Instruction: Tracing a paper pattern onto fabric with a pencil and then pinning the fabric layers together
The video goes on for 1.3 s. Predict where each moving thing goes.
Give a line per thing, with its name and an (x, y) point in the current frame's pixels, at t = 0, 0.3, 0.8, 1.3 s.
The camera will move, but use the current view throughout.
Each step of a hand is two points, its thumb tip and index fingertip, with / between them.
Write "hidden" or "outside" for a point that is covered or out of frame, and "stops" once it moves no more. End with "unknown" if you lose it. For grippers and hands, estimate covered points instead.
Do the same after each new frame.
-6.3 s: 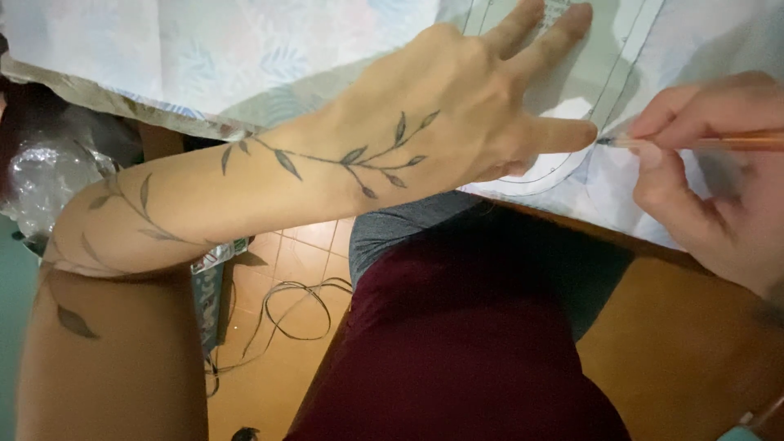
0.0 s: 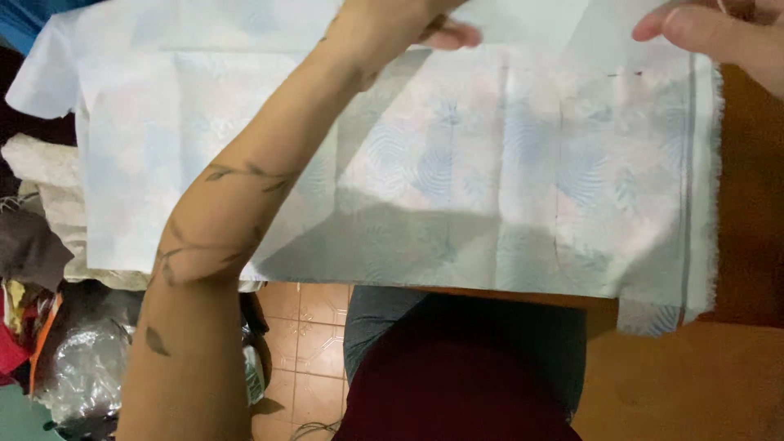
white paper pattern: (557, 18) outside (581, 6) (570, 12)
left hand: outside (525, 9)/outside (513, 24)/outside (548, 62)/(561, 33)
right hand: (670, 21)/(648, 33) (722, 0)/(724, 5) unknown

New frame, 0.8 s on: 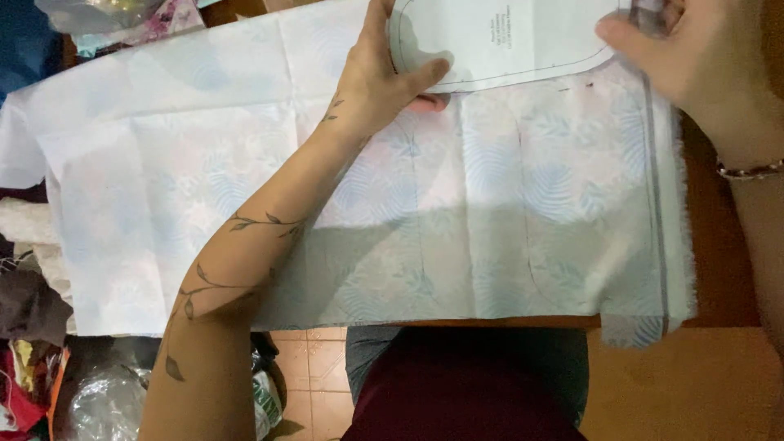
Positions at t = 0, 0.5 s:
left hand: (445, 59)/outside (485, 92)/(493, 64)

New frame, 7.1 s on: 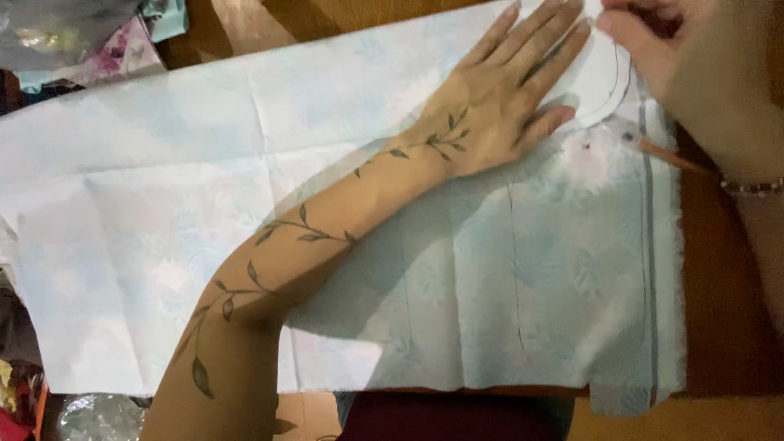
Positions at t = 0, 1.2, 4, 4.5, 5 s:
white paper pattern: (576, 61) (576, 57) (572, 80) stops
orange pen with clear cap: (674, 158) (674, 158) (723, 115) (572, 335) (592, 335)
pale leaf-print fabric: (355, 233) (355, 233) (355, 233) (335, 242) (339, 243)
left hand: (575, 109)/(587, 30) (562, 84)/(565, 14) unknown

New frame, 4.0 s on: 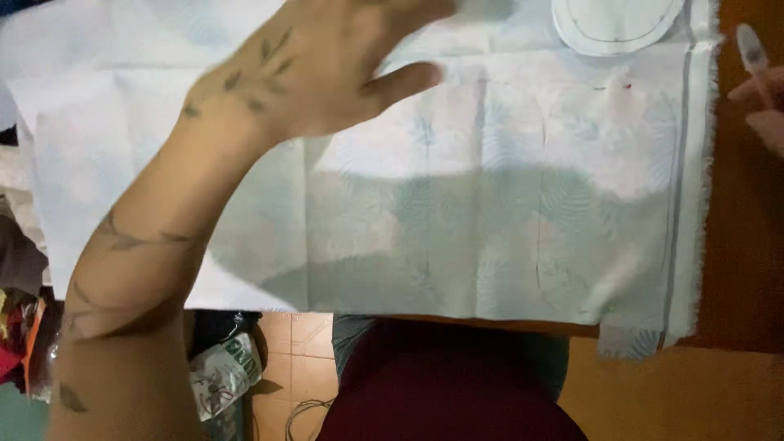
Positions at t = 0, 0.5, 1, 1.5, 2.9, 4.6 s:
orange pen with clear cap: (762, 80) (601, 250) (618, 259) (654, 269) (631, 206) hidden
pale leaf-print fabric: (374, 153) (363, 159) (368, 163) (365, 164) (377, 169) (372, 166)
right hand: (726, 127)/(718, 116) (581, 246)/(602, 193) (595, 264)/(616, 211) (613, 306)/(633, 216) (663, 180)/(647, 153) (618, 65)/(626, 106)

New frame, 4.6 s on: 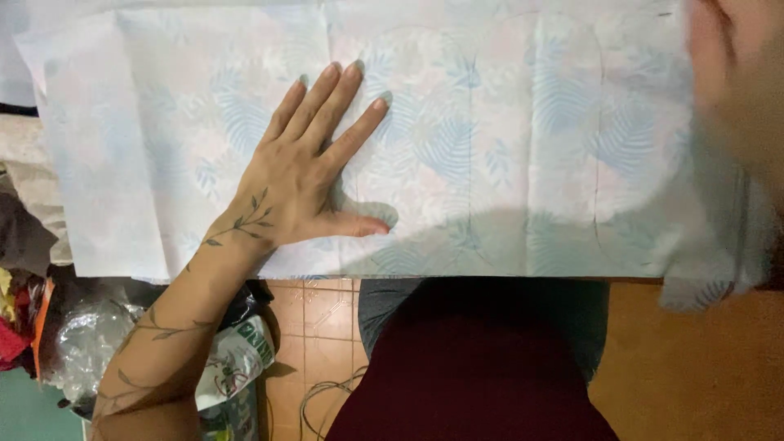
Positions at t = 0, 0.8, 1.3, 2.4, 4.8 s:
pale leaf-print fabric: (404, 129) (404, 129) (404, 129) (364, 144) (374, 130)
dark-headed sewing pin: hidden hidden (412, 120) (348, 145) (357, 167)
left hand: (388, 234)/(382, 104) (386, 226)/(362, 84) (373, 236)/(344, 85) (349, 199)/(335, 178) unknown

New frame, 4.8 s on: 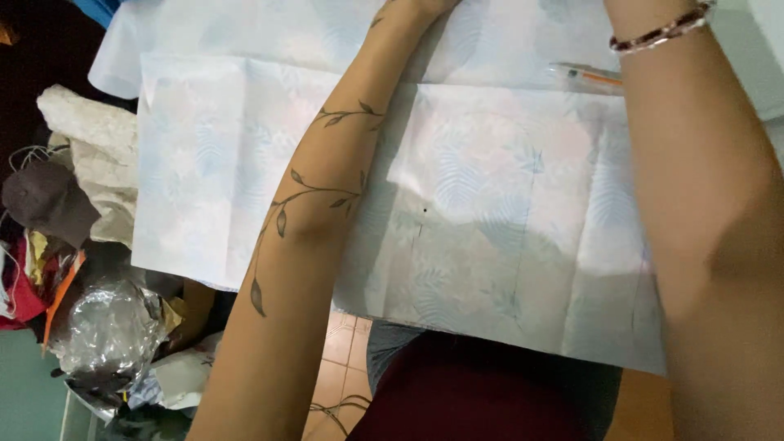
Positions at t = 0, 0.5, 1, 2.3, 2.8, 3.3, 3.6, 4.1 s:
small clear pin container: hidden hidden hidden (485, 137) (434, 118) (443, 118) stops

